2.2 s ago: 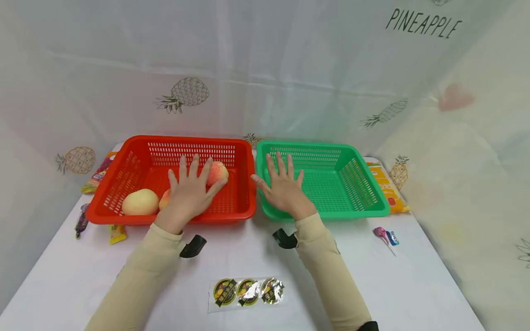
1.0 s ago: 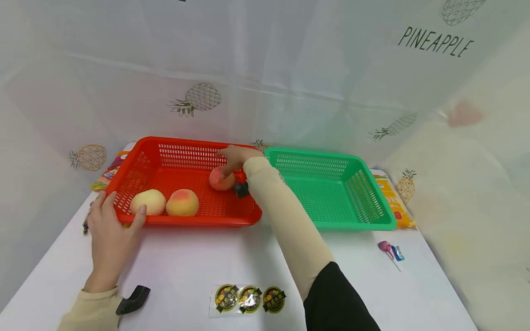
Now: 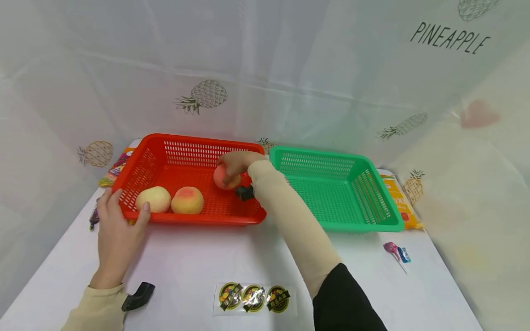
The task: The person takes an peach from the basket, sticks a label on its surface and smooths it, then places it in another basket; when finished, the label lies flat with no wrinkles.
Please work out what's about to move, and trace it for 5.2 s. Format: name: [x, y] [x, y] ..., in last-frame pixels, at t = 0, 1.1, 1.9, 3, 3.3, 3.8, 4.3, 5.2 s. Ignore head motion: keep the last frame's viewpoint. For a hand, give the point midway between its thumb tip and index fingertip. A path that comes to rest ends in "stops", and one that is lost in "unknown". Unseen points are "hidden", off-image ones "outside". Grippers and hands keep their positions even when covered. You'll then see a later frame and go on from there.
small pink speckled peach: [226, 177] [269, 249] stops
clear sticker backing sheet: [253, 299] [253, 299] [253, 299] [253, 299] [265, 291] [257, 291] [253, 293] [252, 293]
round black and gold sticker: [230, 296] [230, 296] [230, 296] [230, 296] [243, 288] [252, 286] [248, 290] [246, 287]
round black and gold sticker: [253, 298] [253, 298] [253, 298] [253, 298] [266, 290] hidden hidden hidden
right hand: [218, 175] [267, 252] [269, 255] [281, 260] [262, 283] [256, 296] [253, 299] [257, 295]

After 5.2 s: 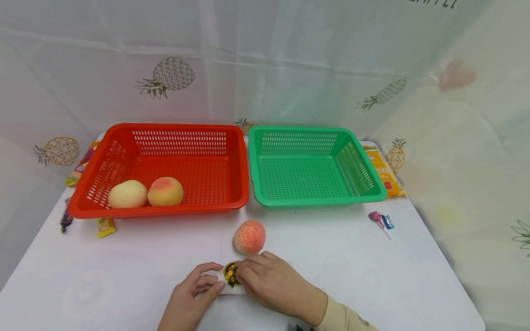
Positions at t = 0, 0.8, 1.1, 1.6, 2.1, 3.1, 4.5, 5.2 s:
clear sticker backing sheet: [237, 280] [239, 287] [247, 284] stops
round black and gold sticker: [233, 274] [258, 259] [268, 252] [272, 230] [275, 214] [257, 235] [265, 231] [267, 242]
left hand: [223, 280] [220, 288] [216, 288] [255, 245] [257, 240] [255, 239] [258, 232] [258, 239]
right hand: [240, 282] [237, 279] [257, 254] [283, 231] [283, 224] [257, 255] [262, 228] [270, 231]

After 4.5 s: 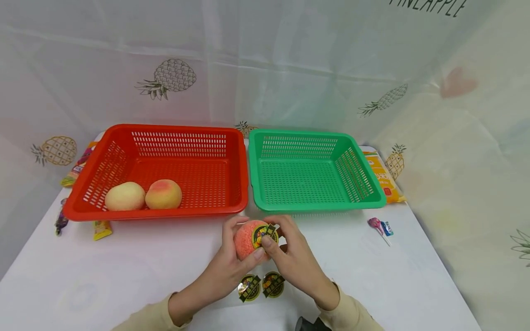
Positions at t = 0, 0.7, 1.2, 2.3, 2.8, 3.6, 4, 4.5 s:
small pink speckled peach: [254, 241] [256, 248] [256, 244] [262, 239] [261, 199] [285, 192] stops
round black and gold sticker: [264, 236] [266, 247] [263, 242] [269, 231] [275, 198] [294, 192] hidden hidden
left hand: [257, 238] [257, 244] [257, 239] [263, 232] [272, 198] [291, 192] stops
right hand: [261, 233] [269, 237] [273, 228] [301, 208] [371, 174] [368, 175] [367, 176] unknown

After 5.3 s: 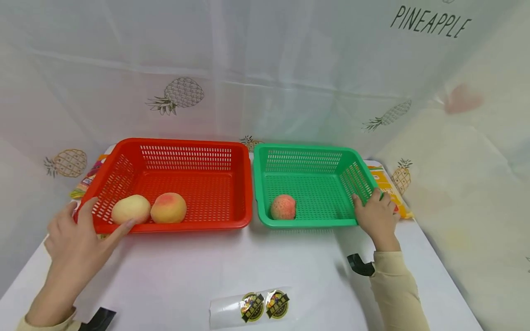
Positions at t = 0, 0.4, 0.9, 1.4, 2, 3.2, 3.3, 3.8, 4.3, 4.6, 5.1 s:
yellow peach with red blush: [168, 209] [168, 209] [168, 209] [168, 209] [167, 208] [253, 259] [252, 259] [244, 261] stops
left hand: [109, 212] [101, 214] [95, 216] [95, 216] [95, 216] [95, 216] [95, 216] [95, 216] [108, 235] [212, 296] [230, 317]
right hand: [373, 191] [371, 188] [214, 167] [149, 199] [151, 214] [250, 262] [249, 263] [241, 262] [241, 259] [251, 255] [267, 274]

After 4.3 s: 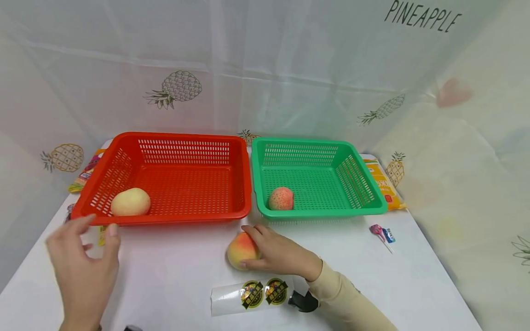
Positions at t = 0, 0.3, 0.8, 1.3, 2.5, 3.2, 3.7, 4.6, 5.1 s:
yellow peach with red blush: [244, 251] [244, 251] [244, 251] [244, 251] [244, 251] [245, 250] [250, 252] [255, 254] [259, 254]
clear sticker backing sheet: [251, 296] [251, 296] [251, 292] [253, 280] [247, 300] stops
round black and gold sticker: [252, 294] [252, 294] [256, 290] [258, 278] [266, 269] [274, 256] [273, 236] [268, 247] [272, 237]
left hand: [110, 227] [213, 285] [232, 305] [235, 289] [222, 307] [243, 254] [252, 249] [256, 251] [258, 244]
right hand: [241, 249] [252, 245] [268, 262] [260, 289] [269, 273] [279, 258] [280, 241] [262, 262] [263, 269]

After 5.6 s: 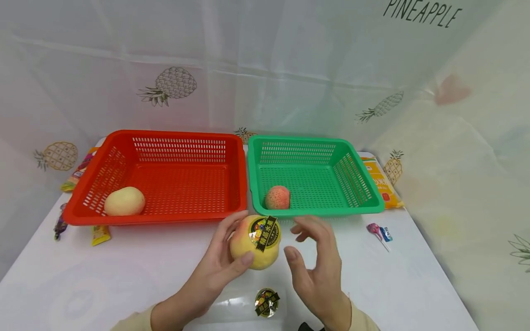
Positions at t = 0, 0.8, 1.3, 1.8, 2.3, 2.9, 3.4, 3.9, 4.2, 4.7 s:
yellow peach with red blush: [255, 243] [263, 250] [260, 253] [255, 249] [261, 255] [265, 195] [274, 164] [276, 167] [276, 173] [276, 174]
round black and gold sticker: [264, 233] [279, 247] [271, 254] [265, 246] [270, 253] [277, 189] [286, 161] hidden hidden hidden
left hand: [251, 239] [266, 251] [262, 247] [259, 239] [264, 242] [272, 190] [280, 156] [284, 162] [285, 170] [284, 176]
right hand: [282, 240] [269, 236] [277, 238] [268, 232] [277, 232] [376, 180] [375, 181] stops

